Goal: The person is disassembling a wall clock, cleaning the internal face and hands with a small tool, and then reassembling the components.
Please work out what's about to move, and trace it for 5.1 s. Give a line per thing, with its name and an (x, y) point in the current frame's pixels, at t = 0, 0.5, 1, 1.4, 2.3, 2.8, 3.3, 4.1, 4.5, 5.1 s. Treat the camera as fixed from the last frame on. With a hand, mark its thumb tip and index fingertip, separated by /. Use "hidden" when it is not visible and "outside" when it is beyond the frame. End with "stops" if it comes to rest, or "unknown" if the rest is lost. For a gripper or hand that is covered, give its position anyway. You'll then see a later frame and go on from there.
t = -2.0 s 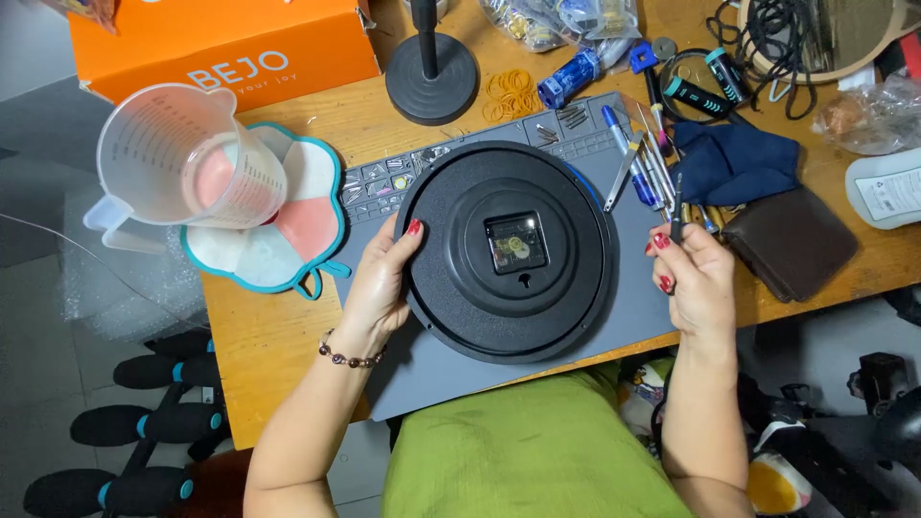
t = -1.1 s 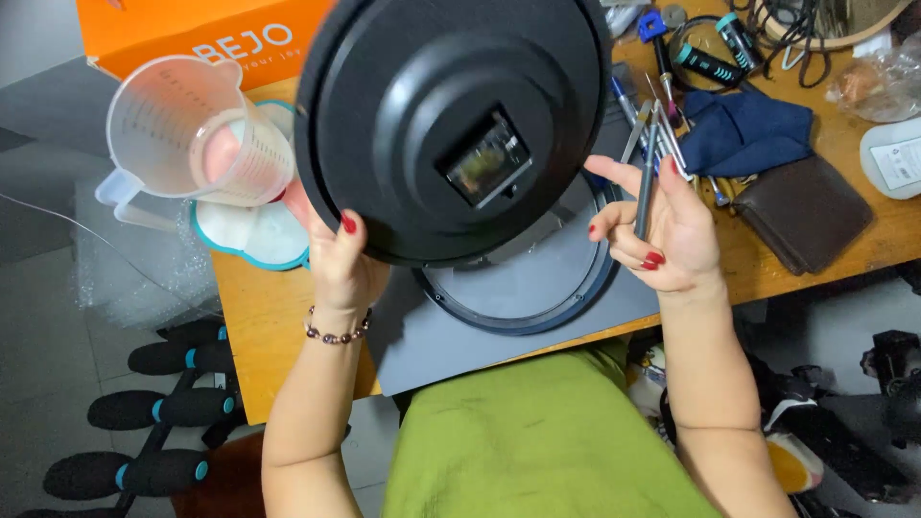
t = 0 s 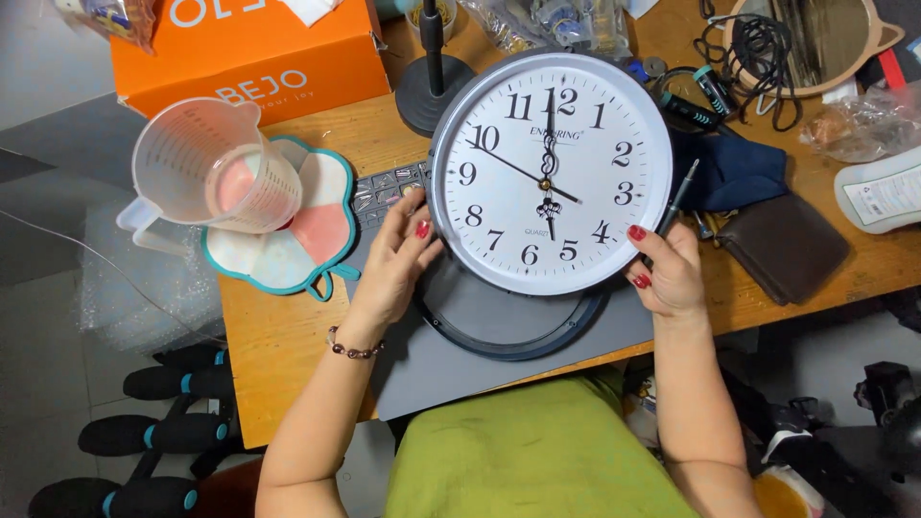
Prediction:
white-faced wall clock body: (551, 176) (458, 142) (413, 110) (440, 134) (516, 219) (459, 192) (501, 327) (484, 208) (482, 190) (494, 202)
blue-rimmed clear clock cover: (511, 299) (511, 299) (511, 299) (511, 299) (511, 299) (529, 302) (532, 189) outside (539, 24) (539, 24)
slim dark screwdriver: (675, 204) (631, 217) (620, 235) (627, 246) hidden hidden hidden (630, 254) stops
left hand: (424, 227)/(418, 193) (359, 193)/(366, 172) (322, 162)/(365, 151) (341, 171)/(374, 163) (415, 215)/(424, 208) (370, 191)/(388, 182) (414, 242)/(429, 239) (405, 206)/(408, 189) (410, 206)/(411, 200) (406, 220)/(395, 220)
right hand: (630, 219)/(627, 223) (639, 210)/(615, 204) (638, 255)/(629, 226) (636, 252)/(626, 231) (652, 248)/(613, 234) (593, 225)/(605, 227) (626, 202)/(618, 183) outside outside (695, 109)/(692, 94)

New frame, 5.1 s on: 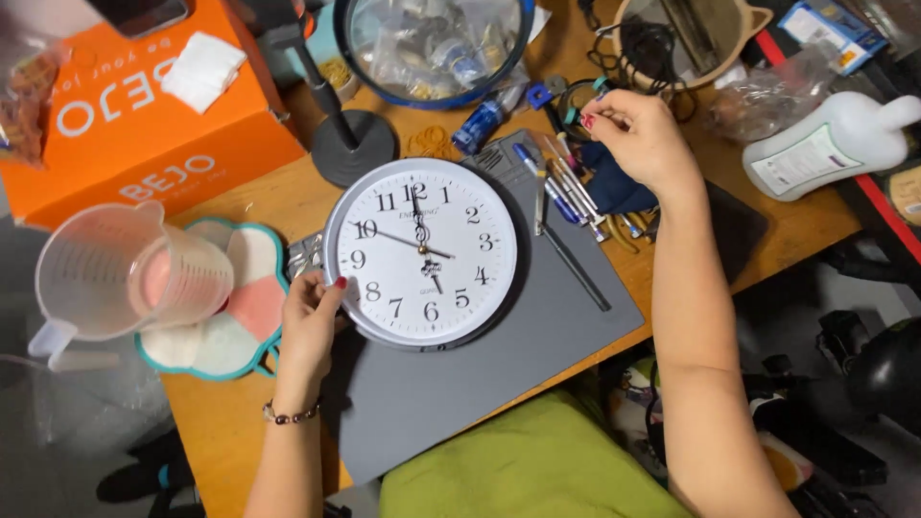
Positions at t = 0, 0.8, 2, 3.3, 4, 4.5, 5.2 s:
white-faced wall clock body: (422, 252) (394, 270) (417, 270) (417, 270) (398, 288) (408, 292) (419, 290)
navy blue cloth: (616, 184) (616, 184) (605, 168) (690, 148) stops
left hand: (342, 282)/(332, 284) (337, 295)/(335, 279) (345, 320)/(320, 274) unknown
right hand: (594, 125)/(588, 112) (440, 272)/(447, 265) (616, 133)/(615, 117) (555, 249)/(531, 248) (473, 373)/(476, 349) (496, 256)/(488, 230) (463, 211)/(451, 204)

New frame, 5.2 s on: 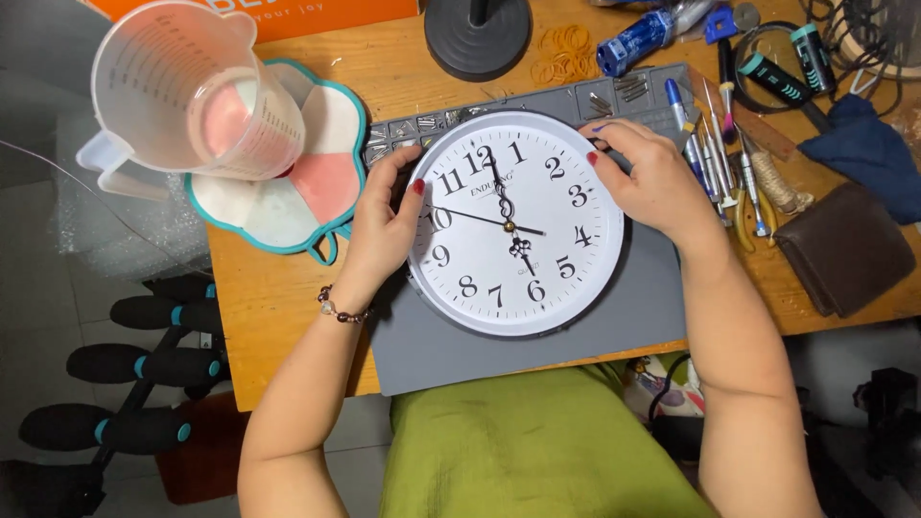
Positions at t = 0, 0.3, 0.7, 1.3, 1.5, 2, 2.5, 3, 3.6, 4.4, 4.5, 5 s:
blue and white marker pen: (685, 132) (685, 132) (685, 132) (685, 132) (685, 132) (686, 110) (712, 108) (706, 104) (711, 126) stops
metal tweezers: (675, 155) (675, 155) (675, 155) (675, 155) (675, 155) (714, 120) (734, 101) hidden hidden hidden hidden hidden
bunch of small silver screwdrivers: (717, 170) (717, 170) (717, 170) (717, 170) (717, 170) (727, 148) (761, 133) (748, 148) (733, 165) stops
left hand: (415, 183)/(416, 146) (445, 203)/(433, 174) (530, 299)/(520, 272) (520, 280)/(503, 238) (522, 281)/(504, 238) (520, 285)/(504, 239) (520, 284)/(505, 240) (518, 282)/(501, 238) (513, 277)/(496, 237) stops
right hand: (593, 148)/(582, 135) (536, 215)/(539, 208) (510, 230)/(518, 222) (509, 221)/(515, 219) (535, 204)/(542, 193) (670, 193)/(670, 171) (723, 176)/(715, 147) (697, 169)/(694, 148) (507, 225)/(511, 222) (512, 218)/(515, 220) stops

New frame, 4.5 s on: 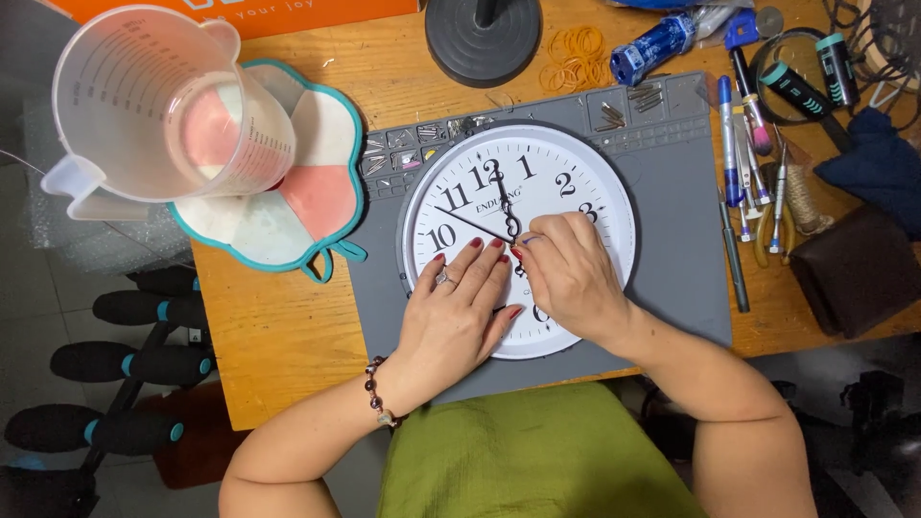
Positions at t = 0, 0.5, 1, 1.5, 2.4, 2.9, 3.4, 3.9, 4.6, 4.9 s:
yellow-handled pliers: (774, 230) (774, 230) (774, 230) (774, 230) (774, 230) (774, 230) (774, 230) (774, 230) (800, 233) (796, 228)
left hand: (520, 305)/(507, 263) (520, 305)/(509, 263) (518, 305)/(507, 263) (517, 305)/(506, 263) (515, 303)/(507, 262) (514, 303)/(505, 263) (517, 301)/(509, 260) (525, 309)/(519, 265) (530, 321)/(523, 277) (525, 323)/(518, 277)
right hand: (522, 246)/(526, 246) (524, 246)/(526, 249) (513, 252)/(529, 244) (521, 246)/(525, 247) (524, 246)/(526, 250) (520, 247)/(524, 248) (521, 248)/(526, 245) (861, 227)/(856, 225) (812, 245)/(814, 245) (806, 236)/(814, 229)

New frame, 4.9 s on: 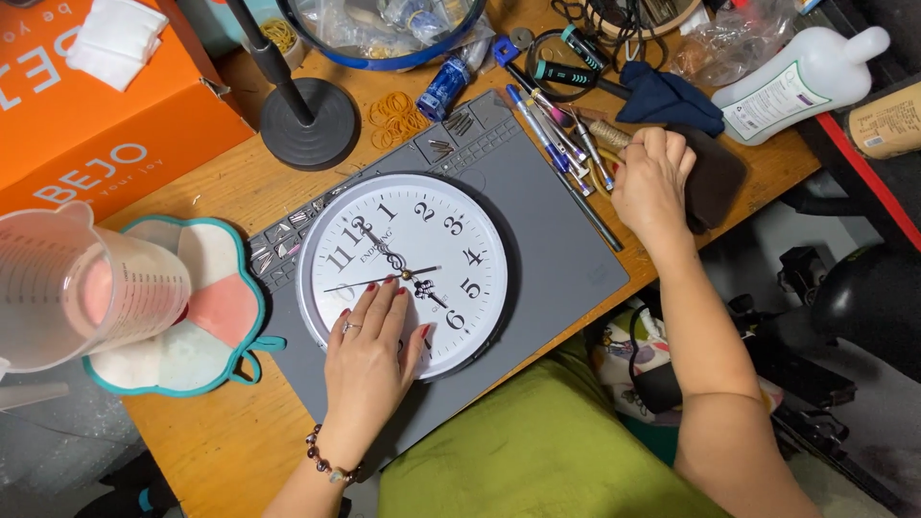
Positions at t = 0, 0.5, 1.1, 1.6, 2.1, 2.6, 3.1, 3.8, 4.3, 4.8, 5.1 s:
yellow-handled pliers: (616, 165) (619, 125) (418, 311) (408, 315) (420, 275) (410, 256) (402, 267) (388, 272) stops
left hand: (425, 329)/(403, 294) (423, 325)/(402, 294) (378, 333)/(390, 323) (387, 323)/(400, 323) (379, 316)/(387, 296) (395, 324)/(396, 316) (397, 324)/(395, 308) (403, 323)/(394, 308) (405, 323)/(395, 303) stops
right hand: (622, 168)/(624, 161) (648, 128)/(645, 113) (418, 301)/(400, 293) (429, 370)/(381, 288) (423, 302)/(384, 244) (412, 277)/(374, 216) (407, 289)/(367, 233) (391, 289)/(356, 236) (378, 283)/(355, 246) (374, 279)/(361, 260) (386, 279)/(382, 258)

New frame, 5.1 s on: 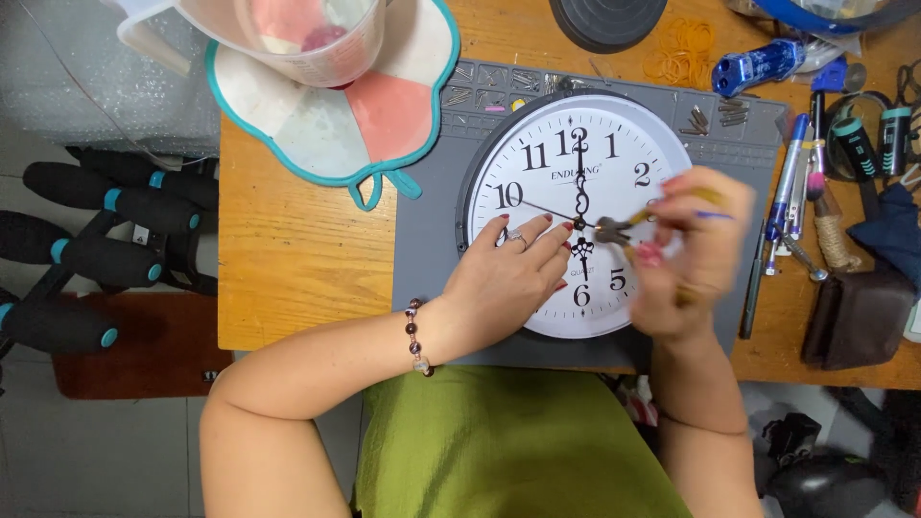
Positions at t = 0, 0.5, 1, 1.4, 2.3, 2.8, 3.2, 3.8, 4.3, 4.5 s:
yellow-handled pliers: (655, 235) (852, 204) (917, 229) (869, 223) (876, 203) stops
thin clock second hand: (564, 217) (725, 181) (737, 180) stops
ornate black minute hand: (581, 176) (581, 176) (581, 176) (581, 176) (581, 176) (581, 176) (577, 180) (584, 196) (808, 176) (767, 177)
left hand: (566, 278)/(564, 250) (576, 278)/(580, 251) (594, 290)/(600, 259) (593, 283)/(600, 253) (565, 277)/(565, 249) (569, 274)/(565, 245) (565, 267)/(564, 241) (571, 261)/(567, 240) (579, 268)/(584, 239) (582, 269)/(588, 240)
right hand: (660, 247)/(669, 220) (873, 188)/(892, 161) outside (916, 197)/(909, 193) (585, 231)/(613, 221) (577, 228)/(595, 228) (579, 227)/(595, 231) (602, 221)/(612, 232) (826, 204)/(819, 217) (785, 209)/(775, 221)

